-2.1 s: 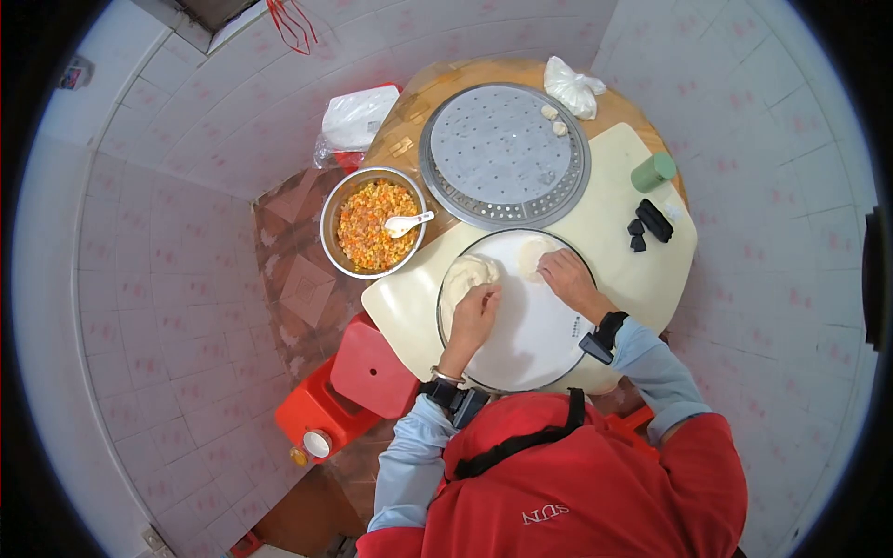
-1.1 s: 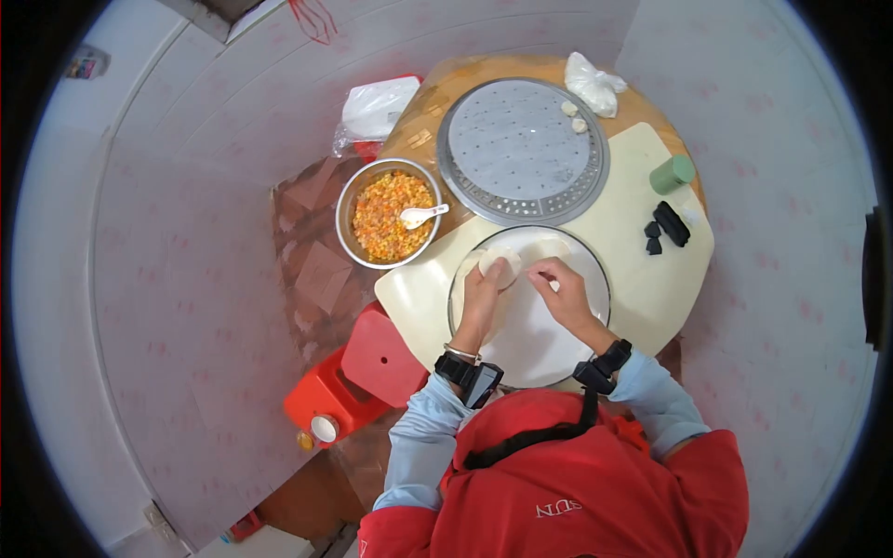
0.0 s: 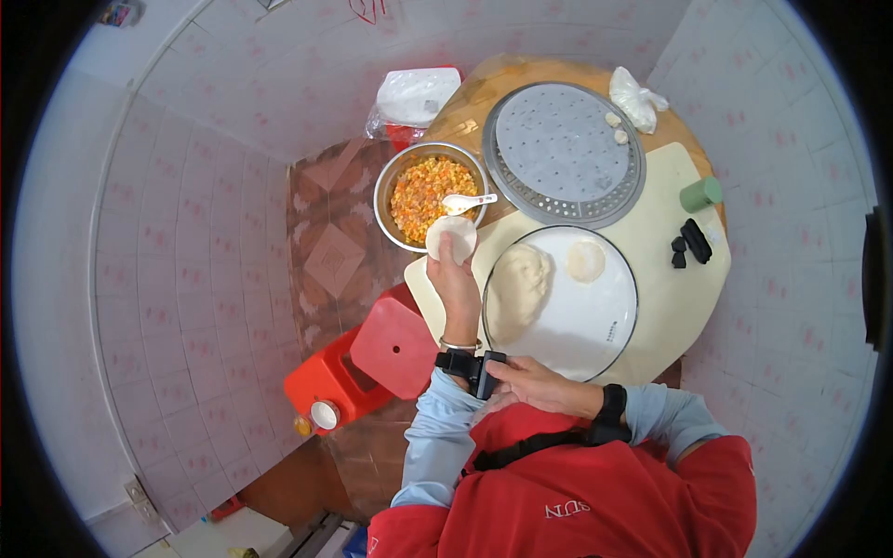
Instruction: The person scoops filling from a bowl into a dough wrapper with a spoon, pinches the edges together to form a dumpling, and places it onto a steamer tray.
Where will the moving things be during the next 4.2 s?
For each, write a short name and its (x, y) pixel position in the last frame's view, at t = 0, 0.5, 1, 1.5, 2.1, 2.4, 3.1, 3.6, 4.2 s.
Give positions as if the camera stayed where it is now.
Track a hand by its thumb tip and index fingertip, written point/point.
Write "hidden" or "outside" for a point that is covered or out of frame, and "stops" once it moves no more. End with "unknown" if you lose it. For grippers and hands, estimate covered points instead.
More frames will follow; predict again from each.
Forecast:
white ceramic spoon: (465, 202) (465, 202) (464, 203) (459, 178) (466, 197) (469, 193) (432, 217) (459, 187) (462, 200)
round dough wrapper: (451, 239) (436, 249) (424, 270) (420, 267) (416, 266) (418, 258) (429, 237) (429, 246) (450, 261)
left hand: (442, 235)/(448, 225) (426, 242)/(434, 234) (414, 267)/(422, 258) (410, 264)/(416, 258) (406, 264)/(413, 257) (406, 255)/(415, 249) (410, 234)/(425, 220) (410, 243)/(423, 231) (436, 253)/(447, 243)
right hand: (491, 364)/(478, 372) (494, 336)/(485, 327) (478, 204)/(487, 200) (464, 180)/(461, 177) (470, 185)/(469, 188) (472, 178)/(474, 184) (449, 221)/(440, 211) (472, 181)/(470, 178) (462, 248)/(465, 244)

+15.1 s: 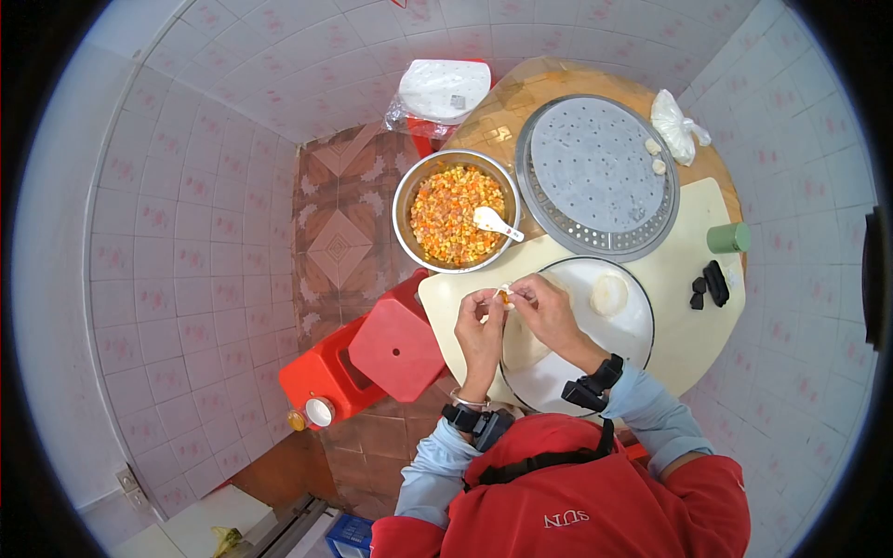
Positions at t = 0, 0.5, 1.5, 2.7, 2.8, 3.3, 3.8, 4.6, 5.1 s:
round dough wrapper: (504, 299) (504, 300) (512, 311) (511, 311) (511, 311) (512, 307) (511, 308) (505, 313) (497, 317)
left hand: (499, 300)/(493, 294) (502, 302)/(500, 295) (509, 312)/(504, 304) (506, 313)/(501, 307) (507, 312)/(501, 307) (511, 313)/(505, 304) (508, 311)/(505, 302) (482, 283)/(522, 277) (463, 301)/(504, 286)
right hand: (514, 297)/(518, 288) (518, 300)/(515, 288) (516, 306)/(515, 301) (521, 318)/(509, 302) (518, 317)/(509, 302) (520, 303)/(515, 296) (520, 308)/(516, 300) (515, 324)/(512, 313) (512, 325)/(514, 318)

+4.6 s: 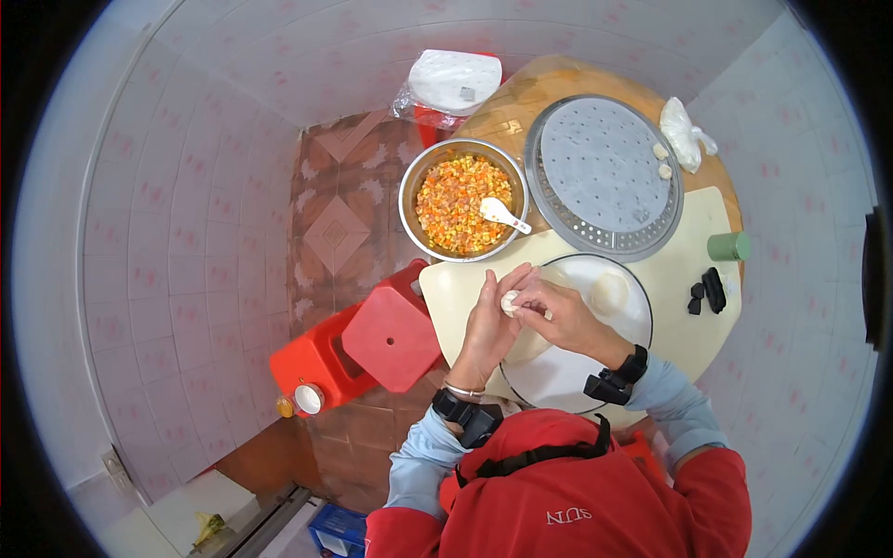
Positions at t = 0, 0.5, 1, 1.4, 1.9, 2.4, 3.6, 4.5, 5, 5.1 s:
round dough wrapper: (512, 303) (505, 306) (504, 319) (503, 334) (501, 337) (506, 342) (510, 324) (638, 217) (666, 191) (667, 192)
left hand: (490, 272)/(530, 268) (471, 289)/(513, 275) (471, 289)/(504, 274) (476, 295)/(499, 275) (464, 295)/(490, 274) (464, 295)/(504, 274) (466, 281)/(500, 252) (482, 266)/(514, 247) (439, 285)/(462, 267) (446, 279)/(469, 262)
right hand: (522, 315)/(520, 304) (519, 315)/(522, 308) (528, 339)/(516, 329) (528, 346)/(520, 337) (535, 340)/(530, 334) (539, 357)/(531, 347) (558, 318)/(555, 293) (624, 222)/(628, 210) (656, 193)/(668, 187) (657, 194)/(670, 188)

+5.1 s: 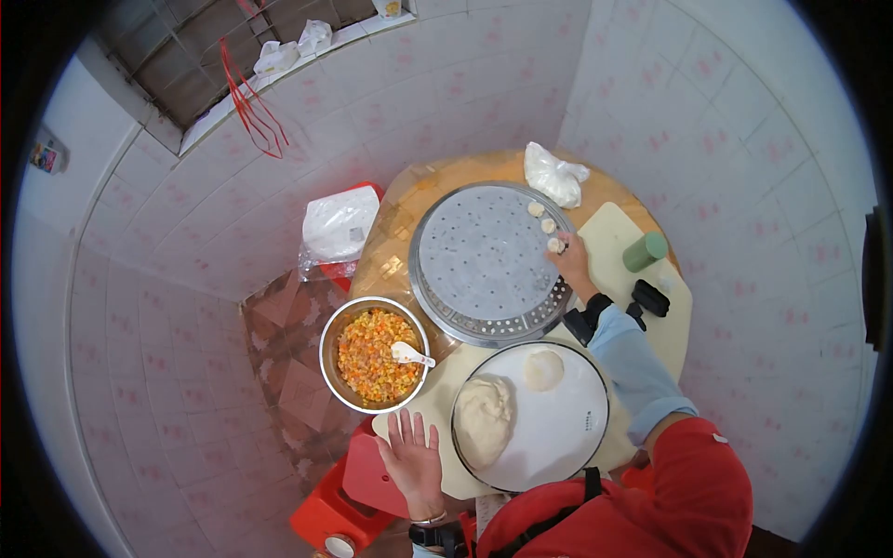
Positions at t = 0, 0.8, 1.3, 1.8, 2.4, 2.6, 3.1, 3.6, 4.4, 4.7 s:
round dough wrapper: (543, 370) (543, 370) (543, 370) (543, 370) (543, 368) (544, 368) (542, 367) (540, 367) (490, 421) (463, 430)
left hand: (374, 439)/(391, 414) (377, 431)/(393, 411) (383, 439)/(397, 421) (408, 443)/(420, 429) (417, 451)/(429, 437) (417, 451)/(429, 437) (423, 446)/(436, 433) (441, 437)/(454, 424) (466, 420)/(482, 399) (435, 433)/(443, 409)
right hand: (548, 252)/(559, 237) (547, 258)/(557, 241) (567, 295)/(572, 285) (550, 396)/(547, 383) (549, 396)/(549, 386) (550, 394)/(550, 386) (553, 367)/(555, 366) (550, 368)/(552, 360) (507, 450)/(502, 447) (495, 451)/(492, 446)

